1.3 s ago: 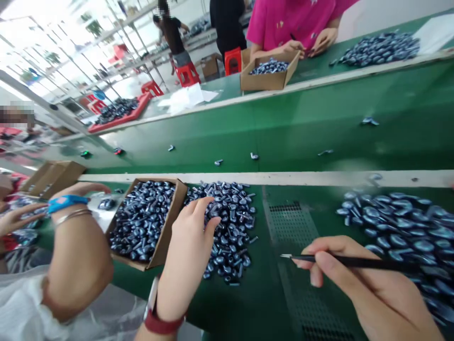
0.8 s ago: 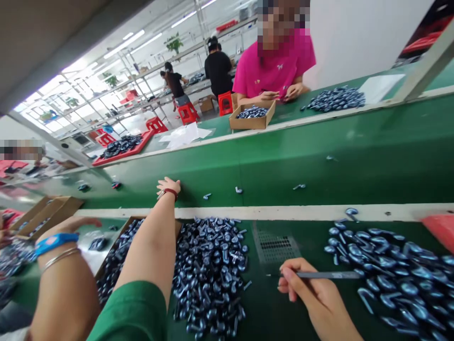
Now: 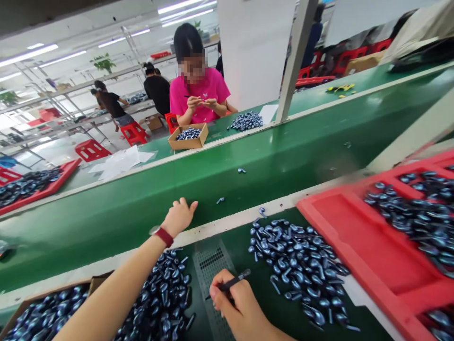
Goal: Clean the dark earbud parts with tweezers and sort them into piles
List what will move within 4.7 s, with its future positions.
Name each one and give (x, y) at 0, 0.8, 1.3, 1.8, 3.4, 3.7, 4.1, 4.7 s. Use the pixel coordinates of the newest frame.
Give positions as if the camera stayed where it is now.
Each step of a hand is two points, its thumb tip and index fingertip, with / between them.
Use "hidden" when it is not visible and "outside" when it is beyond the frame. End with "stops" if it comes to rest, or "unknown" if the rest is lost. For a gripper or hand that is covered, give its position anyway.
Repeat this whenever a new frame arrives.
black tweezers: (230, 283) (220, 282) (227, 274) (235, 266) (244, 235) (243, 235) (241, 249) outside
left hand: (192, 214)/(189, 206) (245, 185)/(242, 178) (323, 244)/(315, 232) outside/(293, 337) outside outside outside outside
right hand: (213, 286)/(214, 300) (209, 293)/(207, 294) (206, 287)/(205, 278) (225, 267)/(222, 257) (226, 234)/(225, 230) (226, 234)/(225, 229) (225, 242)/(222, 246) outside

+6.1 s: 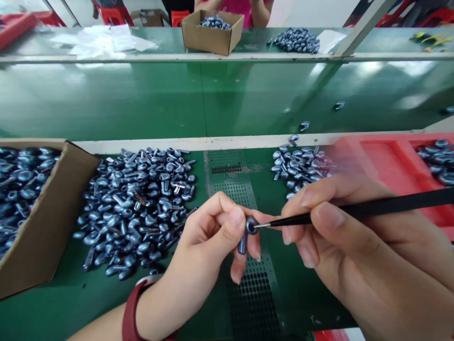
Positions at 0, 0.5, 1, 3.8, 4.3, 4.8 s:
black tweezers: (358, 210) (353, 209) (351, 208) hidden hidden (330, 268)
dark blue earbud shell: (249, 229) (249, 230) (248, 229) (238, 214) (238, 213) (242, 218)
left hand: (246, 210)/(246, 235) (245, 209)/(244, 235) (247, 209)/(251, 233) (236, 198)/(235, 213) (235, 199)/(247, 203) (237, 204)/(250, 208)

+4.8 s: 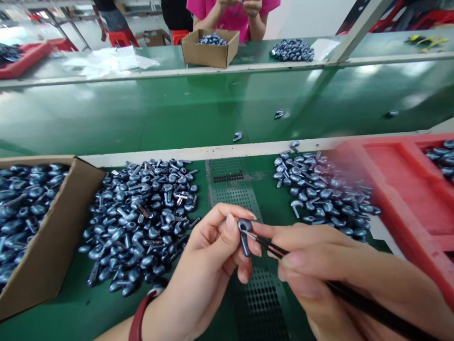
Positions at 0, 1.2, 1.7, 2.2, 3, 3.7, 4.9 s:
black tweezers: (337, 287) (284, 158) (279, 158) (278, 158) (276, 160) (382, 182) (356, 232)
dark blue earbud shell: (238, 136) (238, 136) (238, 136) (238, 136) (195, 134) hidden hidden
left hand: (239, 216)/(252, 220) (186, 198)/(182, 185) (254, 243)/(249, 207) (253, 242)/(249, 207) (221, 164)/(219, 155) (258, 212)/(249, 191) (240, 252)/(246, 240)
right hand: (289, 277)/(279, 264) (254, 154)/(249, 162) (253, 152)/(249, 154) (253, 152)/(250, 152) (268, 148)/(262, 154) (371, 159)/(346, 164) (304, 219)/(301, 228)

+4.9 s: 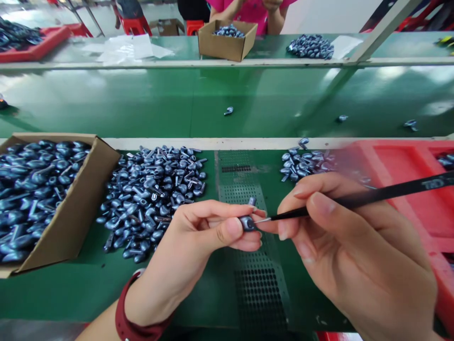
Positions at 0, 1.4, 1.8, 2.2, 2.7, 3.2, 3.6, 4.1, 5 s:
black tweezers: (355, 200) (341, 218) (330, 270) (318, 274) (351, 234) (346, 245) (325, 279) (348, 276) (293, 168)
dark blue earbud shell: (228, 111) (228, 111) (228, 111) (228, 111) (228, 111) (228, 111) (228, 111) (228, 111) (262, 199)
left hand: (248, 222)/(255, 211) (244, 221)/(249, 211) (239, 216)/(238, 208) (243, 220)/(240, 210) (250, 231)/(232, 214) (251, 241)/(235, 238) (248, 237)/(235, 238) (247, 238)/(237, 243) (187, 115)/(184, 107)
right hand: (309, 194)/(306, 198) (305, 203)/(297, 203) (288, 258)/(284, 238) (273, 265)/(258, 247) (313, 218)/(308, 207) (305, 236)/(311, 235) (277, 262)/(275, 255) (280, 261)/(283, 257) (269, 159)/(262, 165)

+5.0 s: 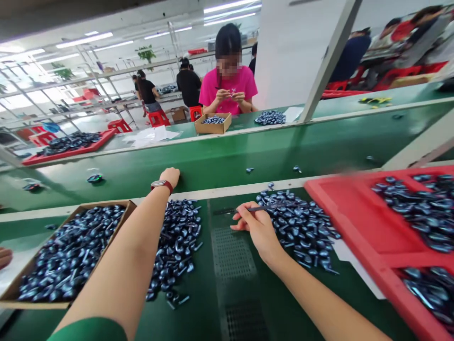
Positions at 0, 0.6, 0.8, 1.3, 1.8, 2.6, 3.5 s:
black tweezers: (257, 209) (248, 199) (237, 199) (237, 199) (242, 201) (266, 307) (263, 310)
dark blue earbud shell: (221, 231) (241, 263) (237, 267) (232, 264) (223, 277) (192, 321) (189, 327)
left hand: (190, 177)/(188, 172) (250, 265)/(256, 255) (249, 273)/(252, 266) (241, 266)/(249, 266) (237, 271)/(247, 271) (214, 320)/(216, 310) (212, 323)/(211, 311)
right hand: (240, 205)/(238, 209) (228, 198)/(226, 199) (221, 198)/(220, 198) (221, 200)/(220, 200) (228, 197)/(225, 201) (244, 300)/(239, 304) (242, 305)/(239, 308)

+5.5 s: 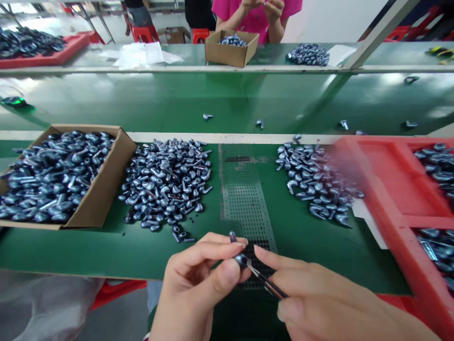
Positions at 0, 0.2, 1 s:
black tweezers: hidden (357, 217) (248, 152)
dark blue earbud shell: (240, 259) (204, 216) hidden
left hand: (248, 263)/(242, 252) (205, 229)/(211, 225) (204, 121)/(203, 114)

